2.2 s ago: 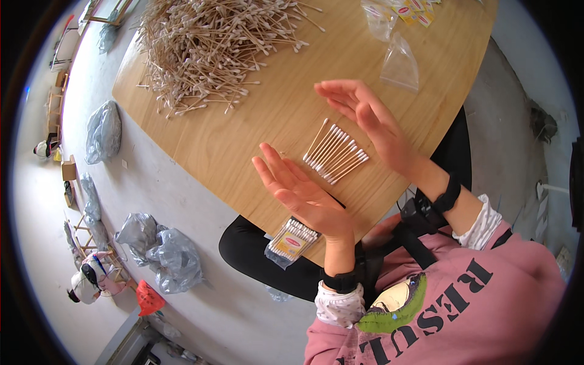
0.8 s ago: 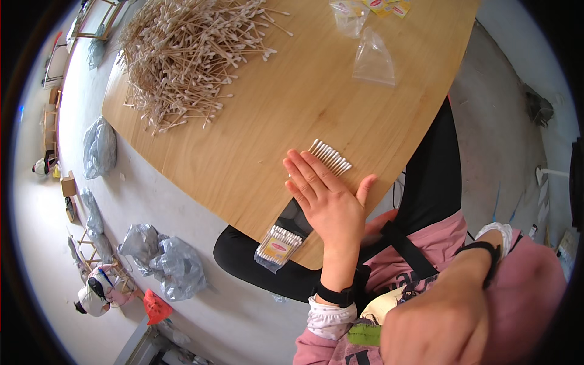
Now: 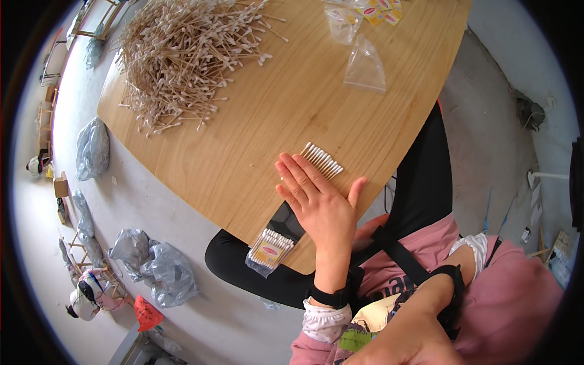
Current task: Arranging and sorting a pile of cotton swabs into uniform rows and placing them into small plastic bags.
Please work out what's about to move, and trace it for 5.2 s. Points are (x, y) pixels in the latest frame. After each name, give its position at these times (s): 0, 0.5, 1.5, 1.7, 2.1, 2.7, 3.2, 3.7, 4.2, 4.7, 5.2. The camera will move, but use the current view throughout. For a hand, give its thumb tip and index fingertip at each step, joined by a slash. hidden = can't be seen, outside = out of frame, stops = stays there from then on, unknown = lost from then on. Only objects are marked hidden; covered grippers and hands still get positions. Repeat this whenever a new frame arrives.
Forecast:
row of cotton swabs: (316, 165) (318, 164) (320, 161) (321, 161) (319, 163) (283, 177) (316, 163) stops
small bunch of cotton swabs: hidden hidden hidden hidden hidden hidden hidden hidden (292, 134) (293, 139) (299, 151)
right hand: outside (330, 151)/(328, 145) (383, 177)/(378, 171) (354, 150)/(332, 124) (359, 142)/(338, 114) (335, 92)/(310, 101) (406, 202)/(401, 209) (260, 47)/(272, 24) (322, 121)/(321, 114) (319, 122)/(321, 118) (317, 135)/(315, 125)

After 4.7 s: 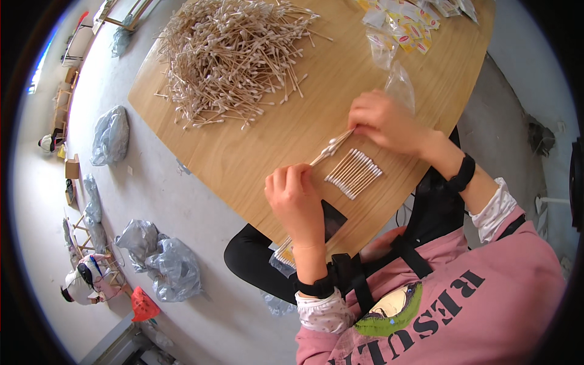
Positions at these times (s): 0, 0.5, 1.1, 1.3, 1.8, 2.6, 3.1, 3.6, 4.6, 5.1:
small bunch of cotton swabs: (332, 147) (339, 157) (341, 142) (346, 146) (342, 148) (338, 147) (333, 147) (331, 150) (326, 155) (326, 155)
left hand: (305, 171)/(304, 169) (321, 171)/(322, 161) (379, 159)/(317, 133) (384, 166)/(322, 139) (379, 163)/(320, 139) (368, 171)/(309, 143) (362, 177)/(307, 147) unknown
right hand: (357, 135)/(359, 131) (356, 146)/(356, 137) (377, 131)/(376, 125) (377, 134)/(373, 124) (348, 142)/(350, 137) (481, 120)/(480, 114) (450, 160)/(451, 152) (402, 258)/(400, 259) (502, 149)/(508, 128) (375, 120)/(347, 99)

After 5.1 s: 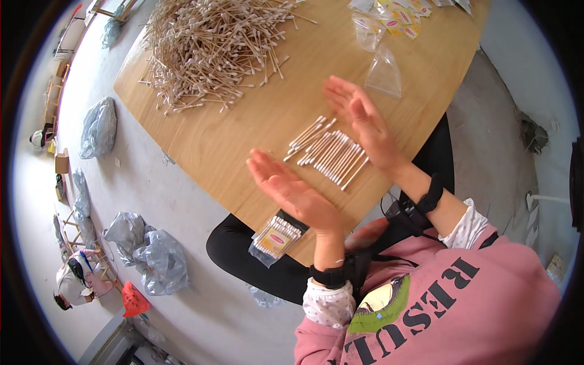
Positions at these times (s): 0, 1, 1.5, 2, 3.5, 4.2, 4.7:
left hand: (272, 179)/(253, 156) (384, 157)/(317, 128) (383, 164)/(313, 134) unknown
right hand: (360, 99)/(332, 81) (407, 98)/(364, 82) (397, 119)/(357, 94) (378, 140)/(344, 110) (362, 125)/(318, 100) (377, 142)/(333, 113) (385, 125)/(372, 110)

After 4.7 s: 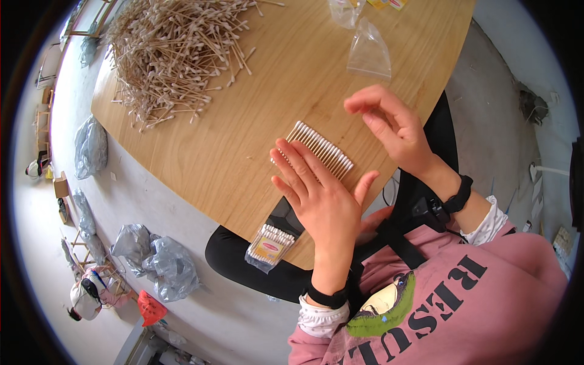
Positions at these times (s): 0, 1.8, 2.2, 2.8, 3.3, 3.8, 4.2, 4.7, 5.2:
row of cotton swabs: (318, 153) hidden hidden (319, 149) (319, 149) (322, 150) (330, 157) (336, 163) (336, 165)
right hand: (370, 112)/(354, 97) (357, 156)/(365, 161) (356, 157)/(365, 161) (356, 150)/(357, 157) (357, 146)/(352, 153) (355, 139)/(347, 147) (344, 133)/(343, 142) (341, 134)/(340, 142) (342, 130)/(334, 137)

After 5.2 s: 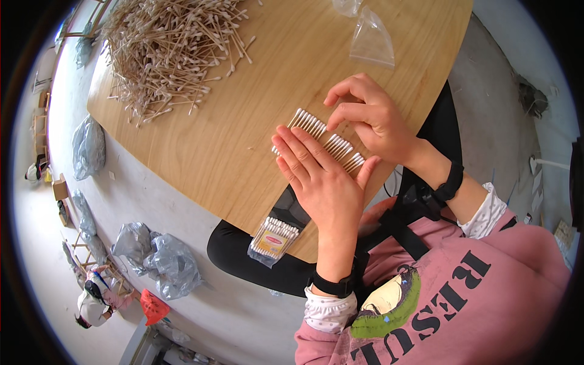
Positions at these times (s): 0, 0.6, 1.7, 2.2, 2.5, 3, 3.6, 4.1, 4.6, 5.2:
row of cotton swabs: (340, 155) (342, 157) (318, 178) (298, 193) (301, 192) (303, 184) (301, 187) (304, 190) (292, 210) (286, 220)
short row of cotton swabs: (304, 127) (284, 120) (276, 102) stops
right hand: (345, 119)/(337, 127) (307, 116)/(311, 110) (300, 153)/(271, 126) (274, 180)/(246, 158) (274, 180)/(248, 161) (283, 145)/(257, 112) (276, 165)/(248, 139) (276, 167)/(248, 148) (268, 190)/(240, 172) (247, 233)/(222, 216)

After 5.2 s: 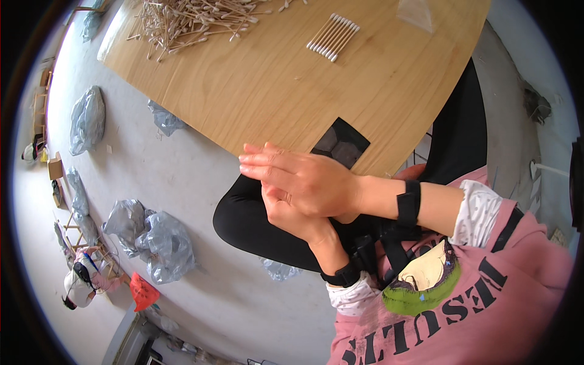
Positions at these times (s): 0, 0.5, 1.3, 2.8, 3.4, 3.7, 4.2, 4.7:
short row of cotton swabs: (333, 37) (335, 40) (356, 85) (362, 95) (369, 93) (381, 85) (380, 79) (378, 73)
left hand: (269, 174)/(286, 173) (256, 157)/(243, 153) (320, 60)/(318, 61) (403, 110)/(334, 85) (409, 108)/(346, 81) (416, 92)/(355, 70) unknown
right hand: (272, 190)/(246, 166) (363, 57)/(334, 18) (374, 95)/(362, 88) (396, 57)/(389, 46) (382, 47)/(376, 40) (391, 32)/(382, 26) (402, 30)/(394, 24) (401, 35)/(392, 30)

